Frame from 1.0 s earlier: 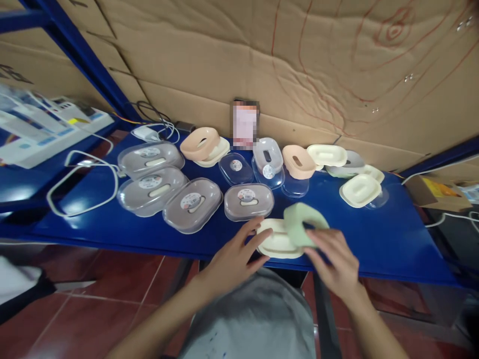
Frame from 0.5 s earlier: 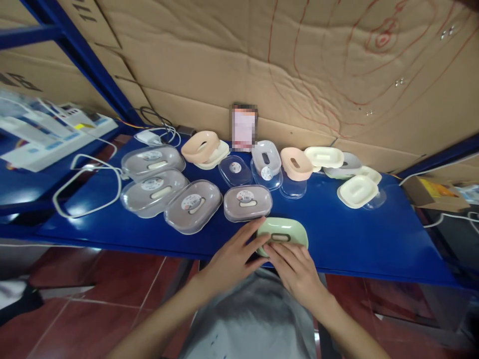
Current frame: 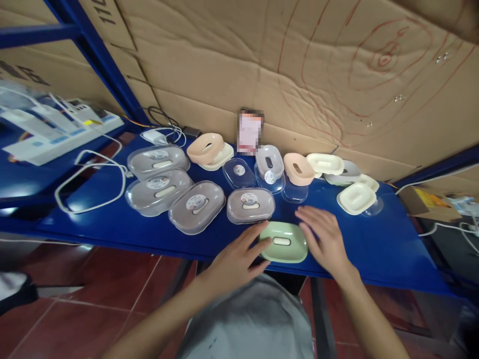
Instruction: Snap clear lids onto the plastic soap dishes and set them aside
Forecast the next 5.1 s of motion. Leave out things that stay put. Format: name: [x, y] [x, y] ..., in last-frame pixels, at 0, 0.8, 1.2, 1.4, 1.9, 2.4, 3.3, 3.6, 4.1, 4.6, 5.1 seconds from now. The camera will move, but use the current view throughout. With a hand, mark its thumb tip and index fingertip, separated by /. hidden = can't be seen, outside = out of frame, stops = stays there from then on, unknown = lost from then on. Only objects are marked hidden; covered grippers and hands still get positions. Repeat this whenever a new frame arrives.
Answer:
green soap dish insert: [283, 242] [282, 244] [281, 245] [280, 246] [280, 245] [280, 245] [280, 245] [279, 244] [279, 247] [279, 249] [339, 245]
clear lid with sticker: [269, 176] [269, 176] [269, 176] [270, 174] [267, 173] [267, 170] [278, 169] [297, 211] [281, 243] [280, 248] [341, 244]
left hand: [265, 260]/[272, 242] [268, 265]/[271, 244] [266, 264]/[270, 245] [266, 264]/[269, 245] [266, 264]/[269, 245] [266, 264]/[270, 246] [266, 264]/[270, 246] [265, 263]/[268, 228] [266, 266]/[270, 225] [264, 269]/[269, 235] [263, 263]/[271, 237]
right hand: [303, 228]/[294, 214] [295, 184]/[295, 171] [276, 195]/[271, 179] [288, 190]/[279, 180] [274, 193]/[274, 174] [275, 192]/[272, 175] [288, 182]/[287, 168] [313, 233]/[316, 213] [296, 271]/[289, 254] [287, 271]/[283, 254] [341, 265]/[351, 246]

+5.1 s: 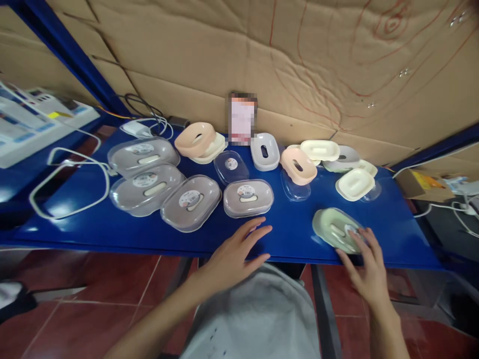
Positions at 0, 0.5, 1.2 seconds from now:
green soap dish insert: [338, 230] [373, 217] [373, 217]
clear lid with sticker: [341, 229] [375, 215] [375, 215]
left hand: [264, 255]/[271, 229] [262, 251]/[270, 238] [205, 166]/[211, 154]
right hand: [340, 249]/[350, 232] [296, 212]/[297, 192] [305, 181]/[304, 172]

